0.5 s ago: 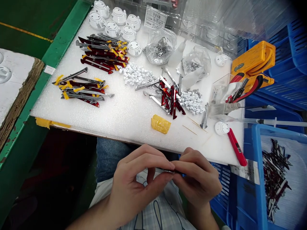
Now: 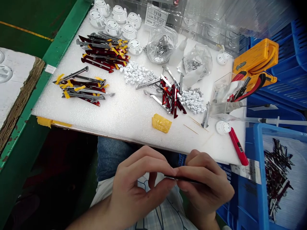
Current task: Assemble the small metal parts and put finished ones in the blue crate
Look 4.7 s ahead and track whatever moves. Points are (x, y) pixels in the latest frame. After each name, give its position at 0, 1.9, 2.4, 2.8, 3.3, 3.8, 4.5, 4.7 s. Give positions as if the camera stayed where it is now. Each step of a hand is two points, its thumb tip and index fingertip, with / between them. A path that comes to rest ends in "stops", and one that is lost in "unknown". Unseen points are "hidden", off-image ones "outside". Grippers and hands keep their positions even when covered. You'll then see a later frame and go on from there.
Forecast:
slim red and silver metal part: (149, 83) (149, 83) (149, 83) (149, 83) (149, 83) (153, 81) (174, 137) (177, 146)
right hand: (178, 182)/(169, 174) (285, 170)/(278, 163) (231, 148)/(226, 146) (192, 129)/(185, 128) (186, 130)/(179, 129) (186, 130)/(178, 128) (190, 144)/(181, 136) (189, 149)/(184, 141)

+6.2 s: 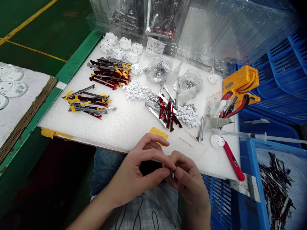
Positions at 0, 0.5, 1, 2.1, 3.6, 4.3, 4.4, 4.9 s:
slim red and silver metal part: (172, 172) (176, 175) (172, 179) (173, 174) (159, 162) (155, 157) (155, 156) (158, 156)
wooden toothpick: hidden hidden hidden hidden (187, 142) (161, 134) stops
left hand: (170, 168)/(175, 172) (173, 172)/(173, 176) (186, 181)/(173, 183) (178, 170)/(179, 180) (165, 161)/(161, 167) (162, 153)/(159, 162) (161, 153)/(159, 162) (164, 152)/(159, 159)
right hand: (175, 168)/(169, 173) (171, 177)/(171, 175) (169, 180)/(169, 177) (173, 168)/(174, 175) (187, 141)/(184, 142) (167, 134)/(161, 137) stops

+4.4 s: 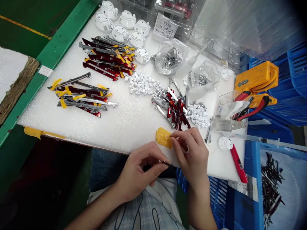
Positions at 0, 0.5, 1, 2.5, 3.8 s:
wooden toothpick: (169, 136) (171, 138) (178, 159) (175, 160) (173, 160)
right hand: (175, 136)/(169, 139) (176, 136)/(172, 140) (187, 154)/(179, 160) (185, 155)/(177, 162) (182, 155)/(174, 161)

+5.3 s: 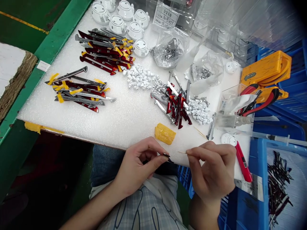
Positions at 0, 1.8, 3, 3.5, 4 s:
wooden toothpick: (183, 152) (193, 144) stops
long thin metal needle tool: hidden (242, 160) (213, 158) (207, 156) (242, 157)
left hand: (173, 158)/(165, 158) (179, 155)/(162, 156) (179, 154)/(162, 155) (179, 155)/(161, 155) (175, 155)/(161, 155)
right hand: (189, 148)/(183, 151) (296, 170)/(261, 155) (246, 162)/(224, 153) (234, 157)/(217, 155) (282, 161)/(261, 150)

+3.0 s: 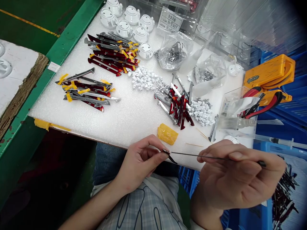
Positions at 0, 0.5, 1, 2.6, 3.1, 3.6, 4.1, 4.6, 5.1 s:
slim red and silver metal part: (169, 157) (169, 157) (171, 156) (185, 195) (194, 198) (191, 196) (188, 189) (185, 176) (186, 181)
long thin metal needle tool: (216, 158) (210, 156) (245, 158) hidden hidden hidden hidden hidden hidden
left hand: (181, 154)/(164, 154) (182, 154)/(164, 154) (178, 154)/(164, 155) (213, 203)/(191, 208) (197, 192)/(192, 211) (201, 191)/(189, 211) (186, 187)/(182, 207) (169, 178)/(170, 183) (179, 183)/(172, 180)
right hand: (248, 161)/(227, 153) (237, 157)/(219, 155) (285, 162)/(263, 151) (181, 184)/(184, 187) unknown

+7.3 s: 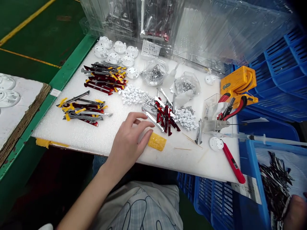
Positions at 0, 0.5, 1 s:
slim red and silver metal part: (154, 121) (157, 129) (161, 141)
left hand: (147, 128)/(154, 129) (149, 118)/(151, 123) (145, 138)/(151, 142)

